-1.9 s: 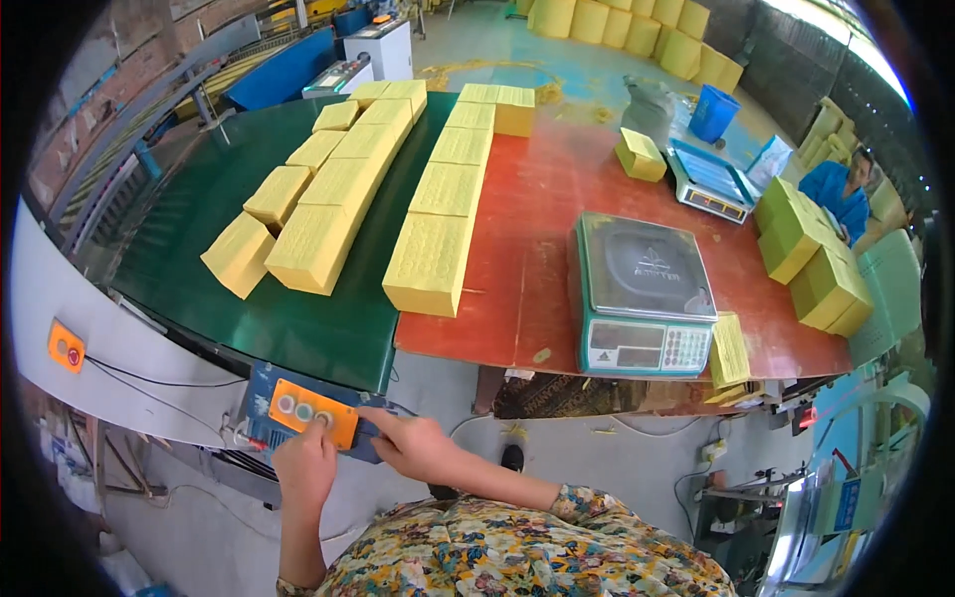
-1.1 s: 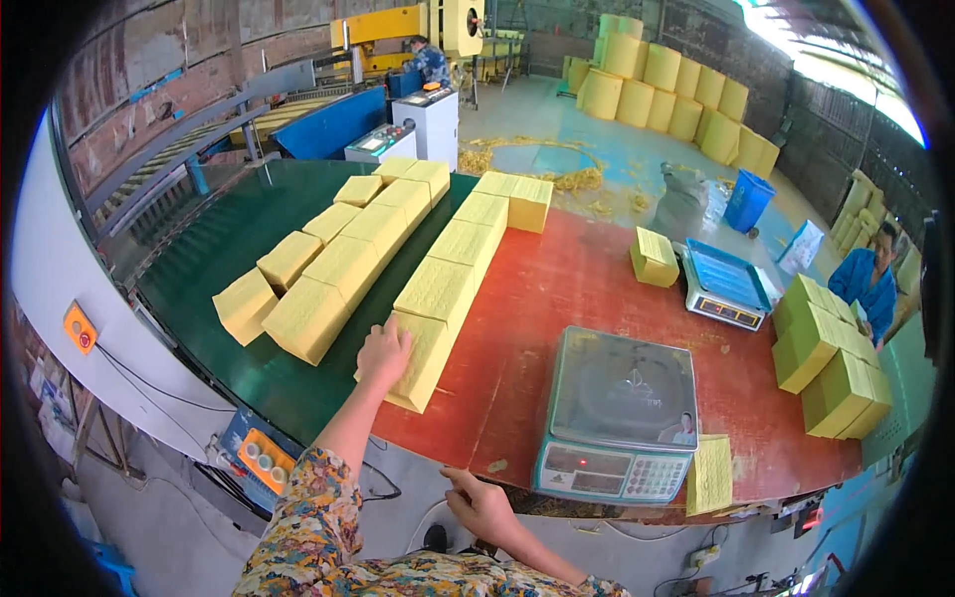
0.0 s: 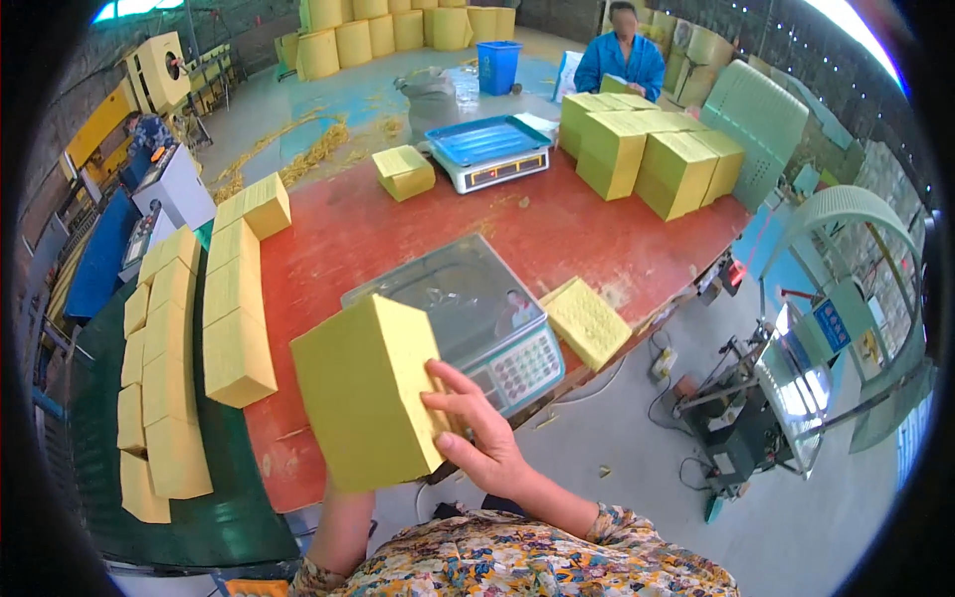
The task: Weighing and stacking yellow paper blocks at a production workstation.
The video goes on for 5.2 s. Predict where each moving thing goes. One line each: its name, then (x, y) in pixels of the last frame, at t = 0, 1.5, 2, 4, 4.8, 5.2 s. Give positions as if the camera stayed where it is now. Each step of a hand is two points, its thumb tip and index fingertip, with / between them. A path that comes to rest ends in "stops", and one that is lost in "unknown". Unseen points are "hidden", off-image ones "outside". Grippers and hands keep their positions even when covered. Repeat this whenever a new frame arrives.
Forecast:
yellow paper block: (370, 391) (426, 283) (439, 300) stops
yellow paper block: (267, 204) (267, 204) (267, 204) (319, 225) (354, 447) (336, 449)
left hand: (358, 394)/(367, 369) (422, 345)/(411, 319) (245, 276)/(246, 269) (316, 336)/(300, 314) (350, 437)/(328, 397) (303, 474)/(267, 446)
right hand: (442, 438)/(424, 402) (446, 317)/(432, 295) (342, 326)/(326, 301) (227, 249)/(215, 230) (348, 469)/(333, 436) (336, 418)/(333, 378)

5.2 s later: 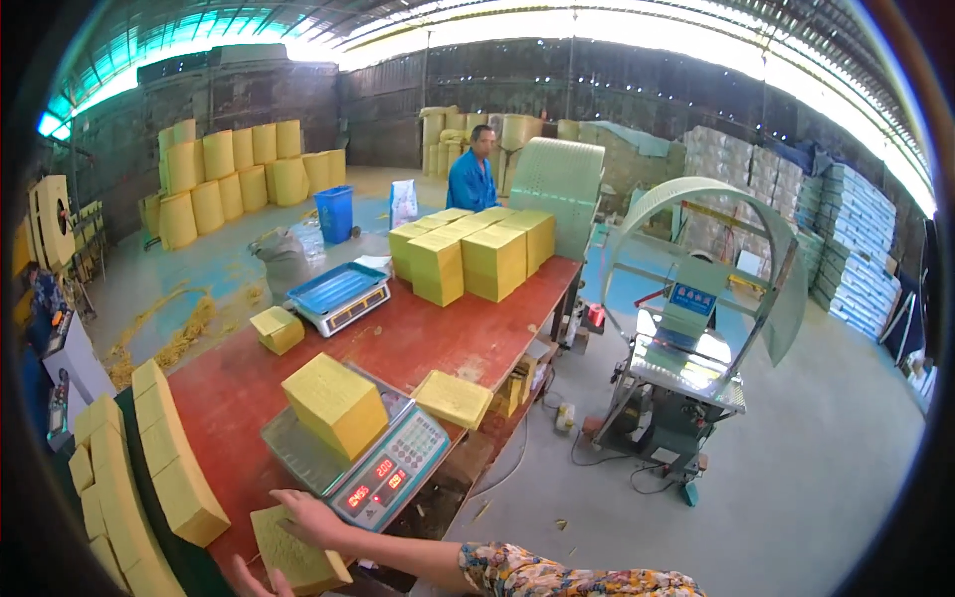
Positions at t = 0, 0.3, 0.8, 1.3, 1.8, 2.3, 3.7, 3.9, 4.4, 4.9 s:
yellow paper block: (334, 404) (334, 404) (334, 404) (334, 404) (334, 404) (334, 404) (334, 404) (334, 404) (361, 423) (363, 424)
yellow paper block: (298, 549) (301, 546) (300, 560) (296, 573) (297, 570) (295, 553) (316, 364) stops
left hand: (278, 569)/(241, 554) (277, 585)/(268, 570) outside outside outside outside/(283, 589) (281, 352)/(289, 366) (274, 361)/(290, 374) (284, 394)/(297, 394) (286, 393)/(302, 390)
right hand: (289, 524)/(275, 491) (297, 531)/(293, 505) (304, 550)/(280, 514) (321, 559)/(295, 530) (304, 532)/(304, 529) (324, 527)/(313, 519) (344, 358)/(333, 362) stops

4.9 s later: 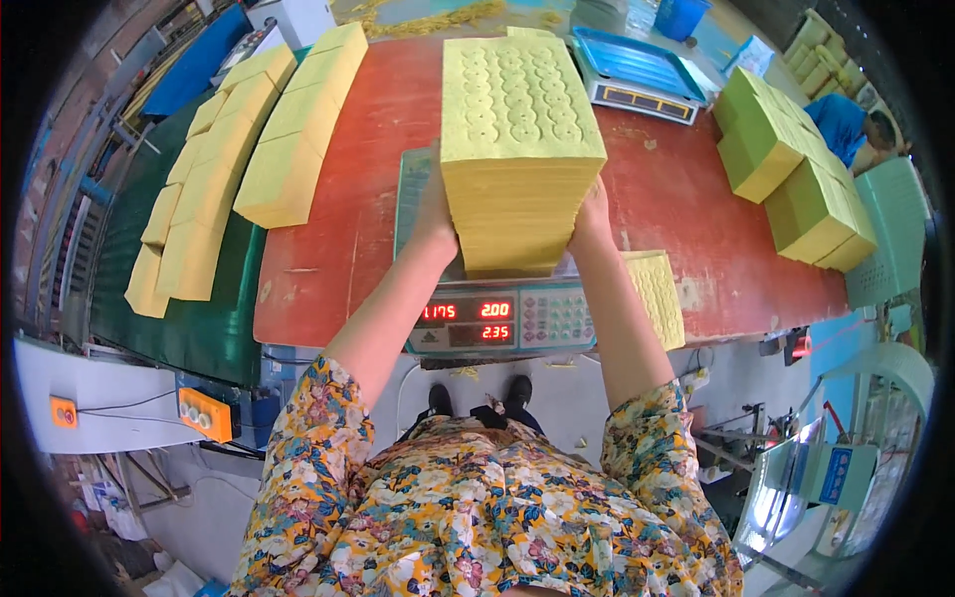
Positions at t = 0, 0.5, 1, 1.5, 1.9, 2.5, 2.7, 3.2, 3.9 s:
yellow paper block: (515, 245) (507, 242) (507, 242) (507, 242) (507, 242) (507, 242) (507, 242) (507, 242) (486, 292)
yellow paper block: (519, 131) (501, 139) (501, 139) (501, 139) (501, 139) (501, 139) (501, 139) (515, 123) (503, 184)
left hand: (439, 139)/(479, 144) (315, 298)/(338, 264) (302, 334)/(337, 293) (267, 411)/(298, 379) (304, 366)/(335, 340) (349, 190)/(367, 156) (338, 130)/(368, 93) (492, 53)/(498, 32) (500, 172)/(518, 119)
right hand: (570, 153)/(552, 141) (591, 315)/(572, 297) (552, 383)/(535, 375) (480, 451)/(464, 446) (505, 429)/(487, 425) (595, 282)/(579, 275) (591, 191)/(578, 176) (552, 125)/(531, 124) (564, 304)/(563, 284)

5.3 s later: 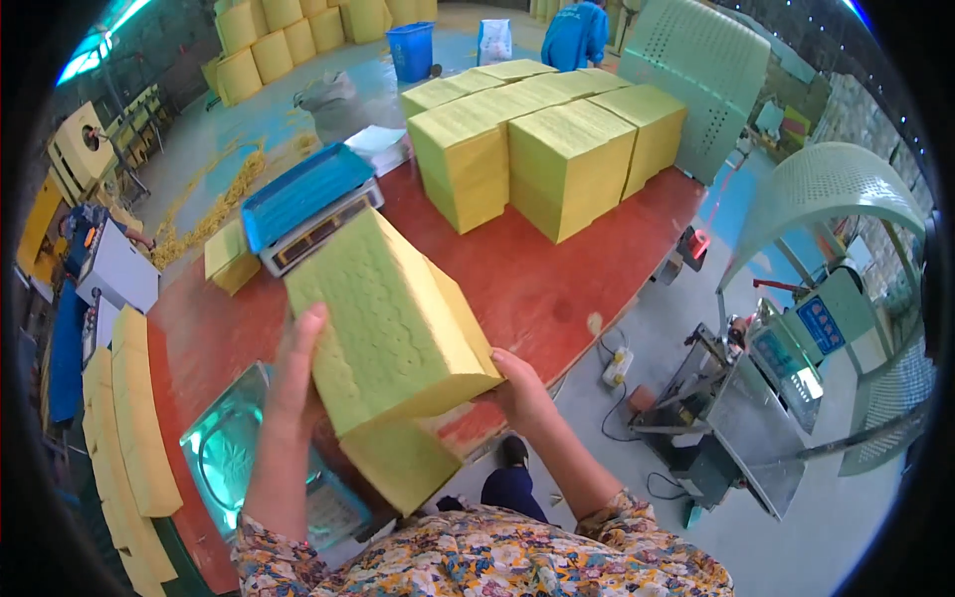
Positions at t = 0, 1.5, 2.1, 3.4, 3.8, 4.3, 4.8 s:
yellow paper block: (455, 328) (536, 233) (507, 222) stops
yellow paper block: (376, 328) (509, 180) (520, 175) stops
yellow paper block: (152, 475) (152, 475) (152, 475) (239, 557) outside (206, 475) (215, 452)
left hand: (310, 309)/(326, 288) (524, 225)/(534, 187) (277, 467)/(231, 442) (210, 540)/(214, 546) (230, 594)/(242, 584) (200, 475)/(208, 445) (213, 488)/(237, 475)
right hand: (493, 355)/(469, 352) (518, 274)/(521, 276) (383, 451)/(384, 463) (295, 584)/(288, 580) outside (243, 513)/(220, 491) (237, 469)/(218, 453)

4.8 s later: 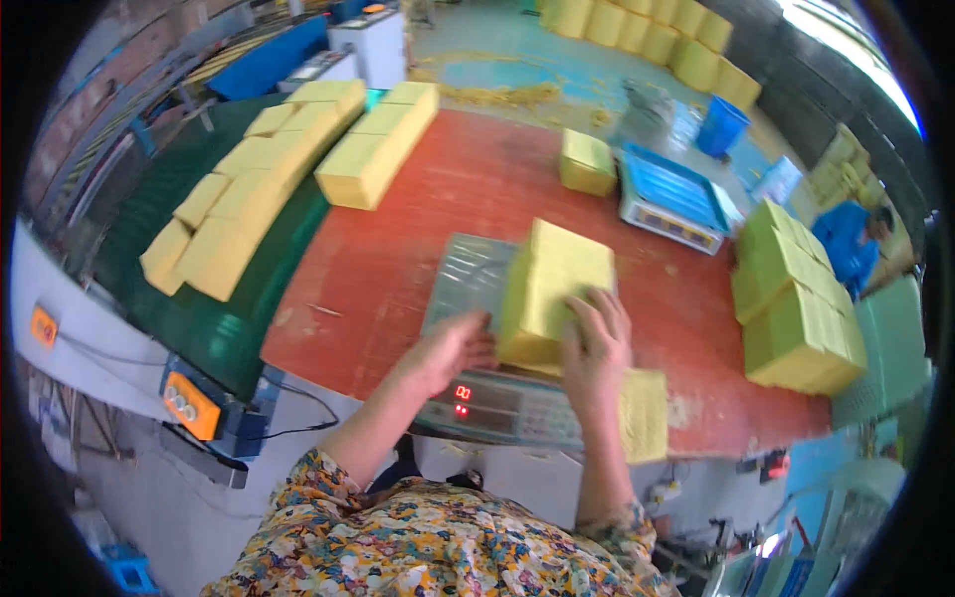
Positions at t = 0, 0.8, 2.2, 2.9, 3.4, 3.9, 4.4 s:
yellow paper block: (555, 296) (545, 347) stops
yellow paper block: (355, 170) (374, 179) (326, 378) (451, 278) (583, 244) (574, 253) (581, 266)
left hand: (478, 307)/(497, 318) (374, 164)/(372, 164) (299, 399)/(320, 386) (365, 307)/(386, 279) (554, 207)/(554, 219) (539, 216)/(544, 228) (480, 204)/(501, 212)
right hand: (575, 330)/(576, 304) (453, 347)/(447, 329) (341, 378)/(360, 348) (519, 347)/(525, 320) (623, 283)/(605, 273) (617, 288)/(602, 278) (642, 284)/(621, 268)

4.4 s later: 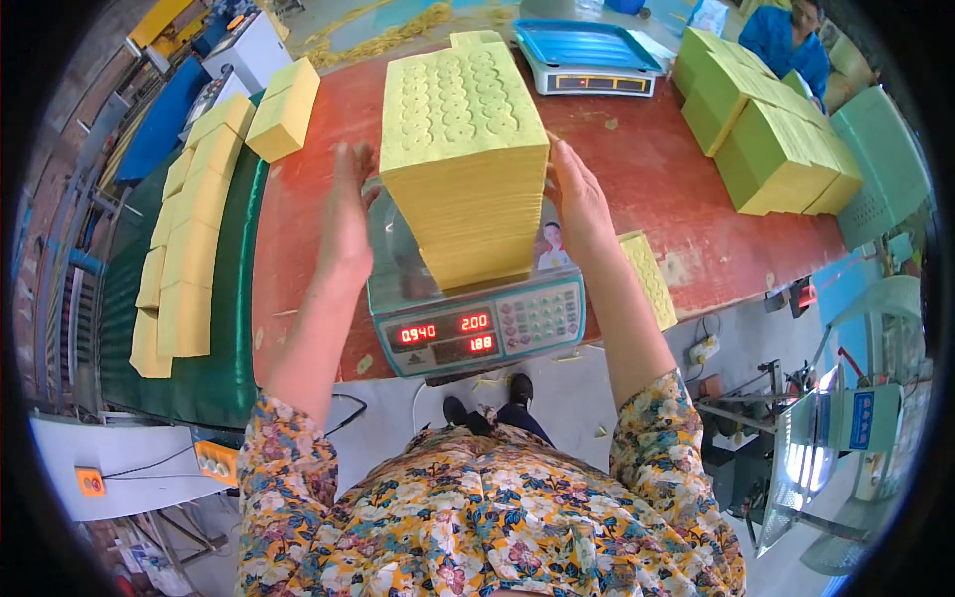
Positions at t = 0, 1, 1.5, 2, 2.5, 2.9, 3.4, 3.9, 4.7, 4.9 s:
yellow paper block: (477, 251) (477, 251) (477, 251) (477, 251) (465, 257) (489, 272) (487, 258) (650, 168) (692, 161) (681, 158)
yellow paper block: (463, 137) (463, 137) (463, 137) (463, 137) (424, 154) (444, 188) (436, 186) (622, 113) (702, 101) (692, 102)
left hand: (337, 147)/(375, 142) (269, 347)/(271, 324) (264, 332)/(276, 308) (270, 264)/(288, 238) (352, 100)/(372, 101) (384, 148)/(408, 155) (387, 144)/(416, 155) (592, 86)/(591, 100) (701, 115)/(667, 119) (697, 107)/(672, 116)
right hand: (557, 144)/(532, 138) (597, 363)/(574, 357) (556, 360)/(539, 352) (574, 292)/(555, 288) (504, 146)/(494, 139) (520, 207)/(514, 191) (519, 295)/(487, 295) (675, 200)/(654, 198) (684, 207)/(686, 198) (675, 178)/(675, 178)

